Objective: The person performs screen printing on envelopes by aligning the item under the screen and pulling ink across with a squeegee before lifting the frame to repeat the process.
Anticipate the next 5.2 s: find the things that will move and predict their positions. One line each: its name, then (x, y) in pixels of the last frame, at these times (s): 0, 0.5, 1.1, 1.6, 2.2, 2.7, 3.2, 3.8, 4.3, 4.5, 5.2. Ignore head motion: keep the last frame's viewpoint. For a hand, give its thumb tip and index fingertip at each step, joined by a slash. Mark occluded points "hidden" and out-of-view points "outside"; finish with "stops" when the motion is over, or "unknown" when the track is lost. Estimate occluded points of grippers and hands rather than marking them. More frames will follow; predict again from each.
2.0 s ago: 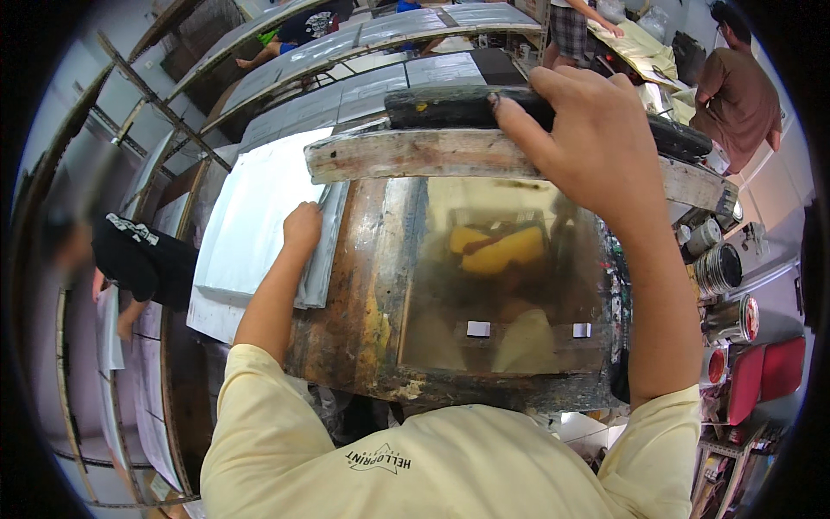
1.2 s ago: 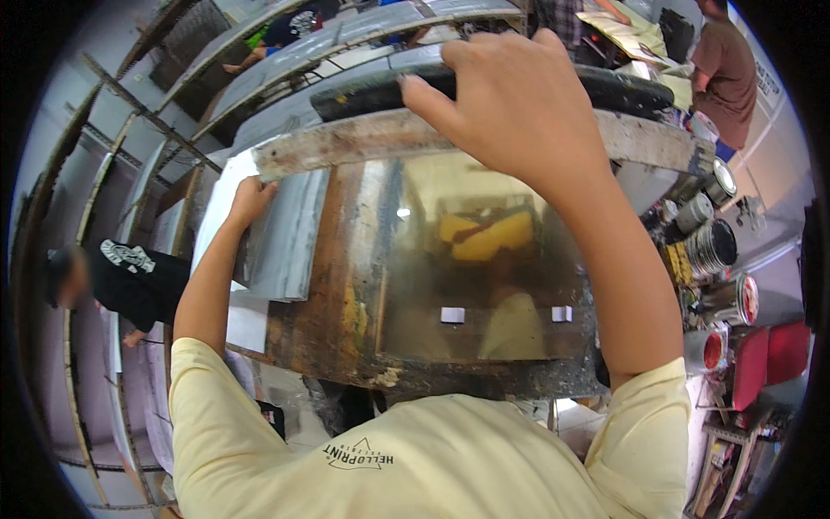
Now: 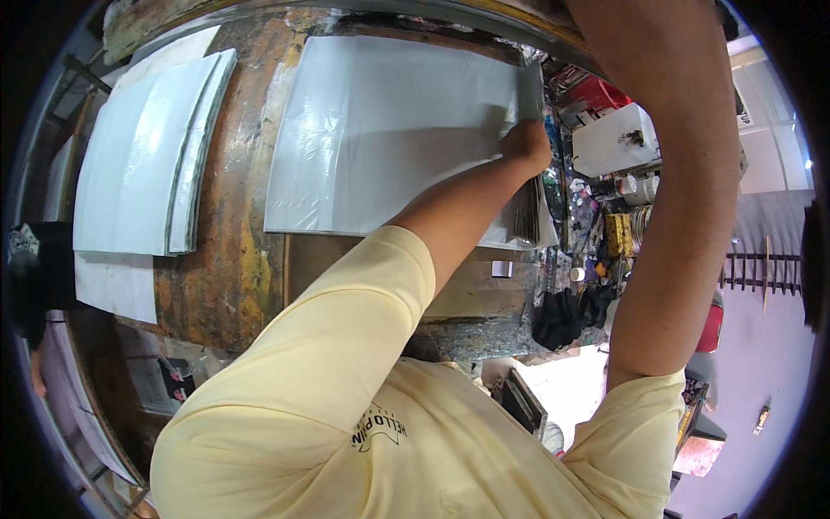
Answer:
wooden screen printing frame: (467, 13) outside outside (461, 12) outside outside outside (655, 116) (594, 104) (579, 95) (452, 53)
black squeegee: hidden hidden hidden hidden outside outside outside (591, 3) (571, 27) (561, 21) (552, 18)
bunch of white plastic envelopes: (409, 132) (422, 146) (425, 144) (428, 156) (441, 160) (441, 173) (441, 173) (403, 173) (473, 170) (480, 171) (436, 174)
left hand: (536, 142)/(534, 142) (551, 134)/(517, 103) (332, 134)/(296, 125) (317, 139)/(310, 141) (434, 82)/(422, 53) (460, 76)/(453, 49) (476, 83)/(470, 55) (301, 131)/(266, 120) (419, 159)/(448, 129) (433, 174)/(461, 139) (488, 179)/(489, 131)

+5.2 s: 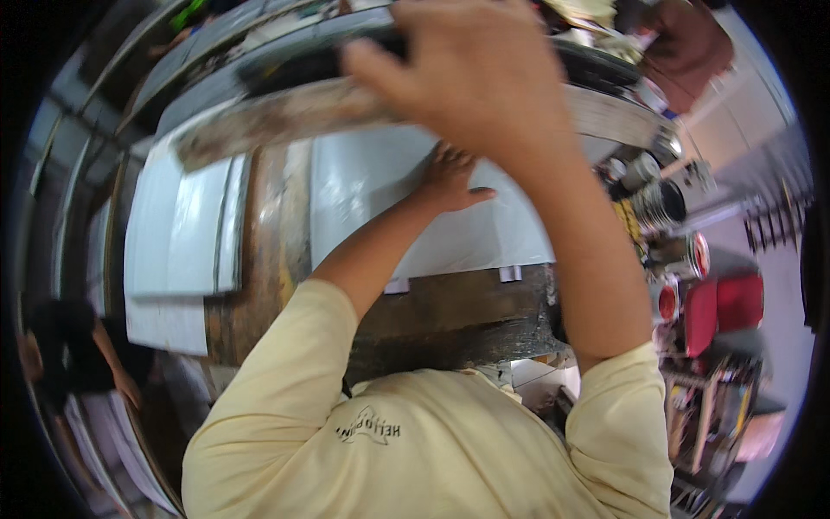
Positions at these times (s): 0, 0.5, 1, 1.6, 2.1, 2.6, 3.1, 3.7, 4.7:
wooden screen printing frame: (383, 106) (356, 83) (366, 89) (375, 93) (380, 77) (384, 66) (390, 93) (417, 176) (419, 174)
black squeegee: (441, 54) hidden hidden hidden (404, 10) outside (421, 34) (437, 266) (418, 93)
bunch of white plastic envelopes: (434, 201) (421, 191) (425, 191) (432, 188) (426, 183) stops
left hand: (490, 199)/(482, 156) (343, 271)/(344, 256) (350, 286)/(356, 278) (345, 289)/(354, 277) (445, 109)/(438, 83) (476, 119)/(466, 100) (341, 175)/(326, 155) (350, 306)/(315, 269) (356, 325)/(302, 282)
right hand: (358, 55)/(422, 52) (375, 19)/(430, 40) (380, 39)/(439, 62) (343, 29)/(415, 53) (373, 17)/(428, 5) outside (379, 32)/(435, 16) (425, 288)/(428, 264) (393, 101)/(405, 91)

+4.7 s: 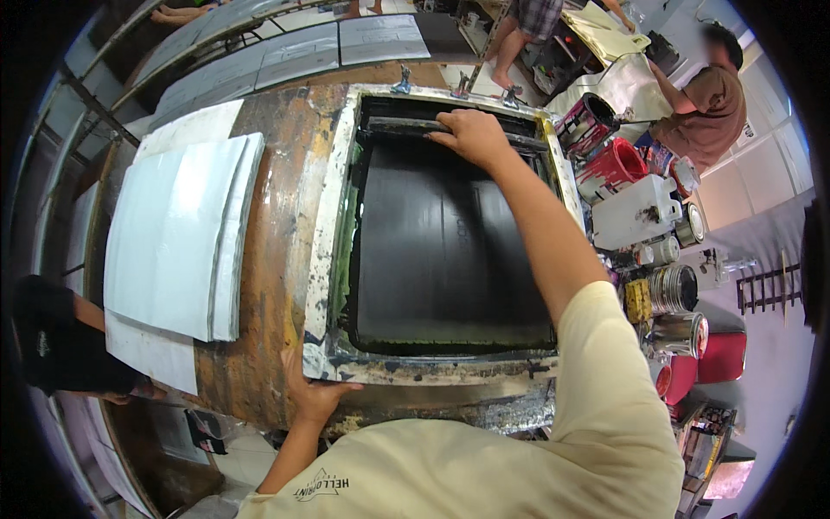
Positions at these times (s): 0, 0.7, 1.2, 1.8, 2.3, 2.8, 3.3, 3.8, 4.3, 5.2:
wooden screen printing frame: (444, 234) (444, 234) (447, 203) (459, 128) (457, 130) (464, 152) (451, 219) (449, 232) (444, 237) (461, 239)
black squeegee: (456, 132) (470, 334) (561, 216) (618, 131) (608, 133) (570, 169) (520, 309) (462, 347) (459, 184) (490, 351)
left hand: (365, 388)/(307, 335) (359, 358)/(312, 315) (316, 357)/(218, 256) (400, 376)/(353, 324) (402, 365)/(351, 315) (407, 363)/(354, 313) (334, 376)/(257, 272) (357, 369)/(320, 331) (360, 392)/(311, 335) (349, 358)/(306, 317)
right hand: (428, 137)/(441, 126) (442, 343)/(460, 326) (503, 217)/(555, 187) (550, 43)/(592, 138) (524, 89)/(566, 149) (499, 162)/(565, 111) (472, 289)/(538, 195) (444, 370)/(444, 341) (435, 192)/(442, 174) (453, 362)/(464, 338)

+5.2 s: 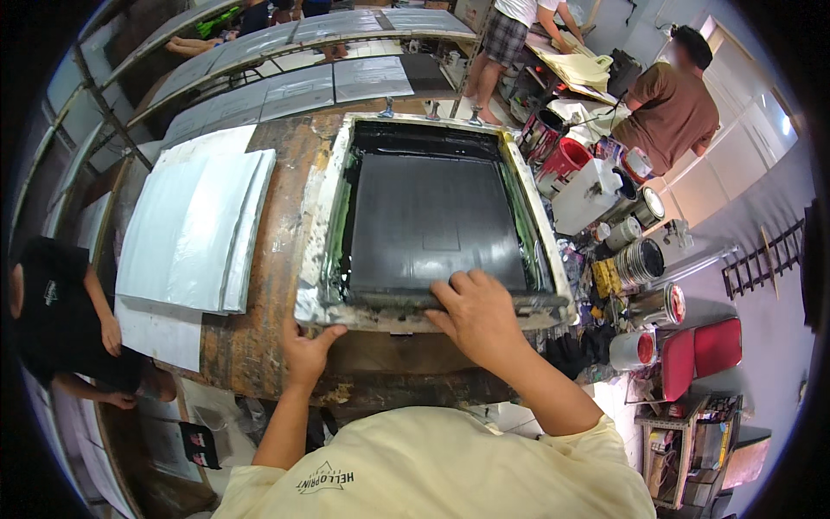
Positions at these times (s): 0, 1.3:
wooden screen printing frame: (432, 218) (423, 123)
black squeegee: (460, 302) (488, 88)
left hand: (342, 323)/(307, 289) (372, 254)/(355, 232)
right hand: (430, 314)/(437, 290) (445, 76)/(468, 77)

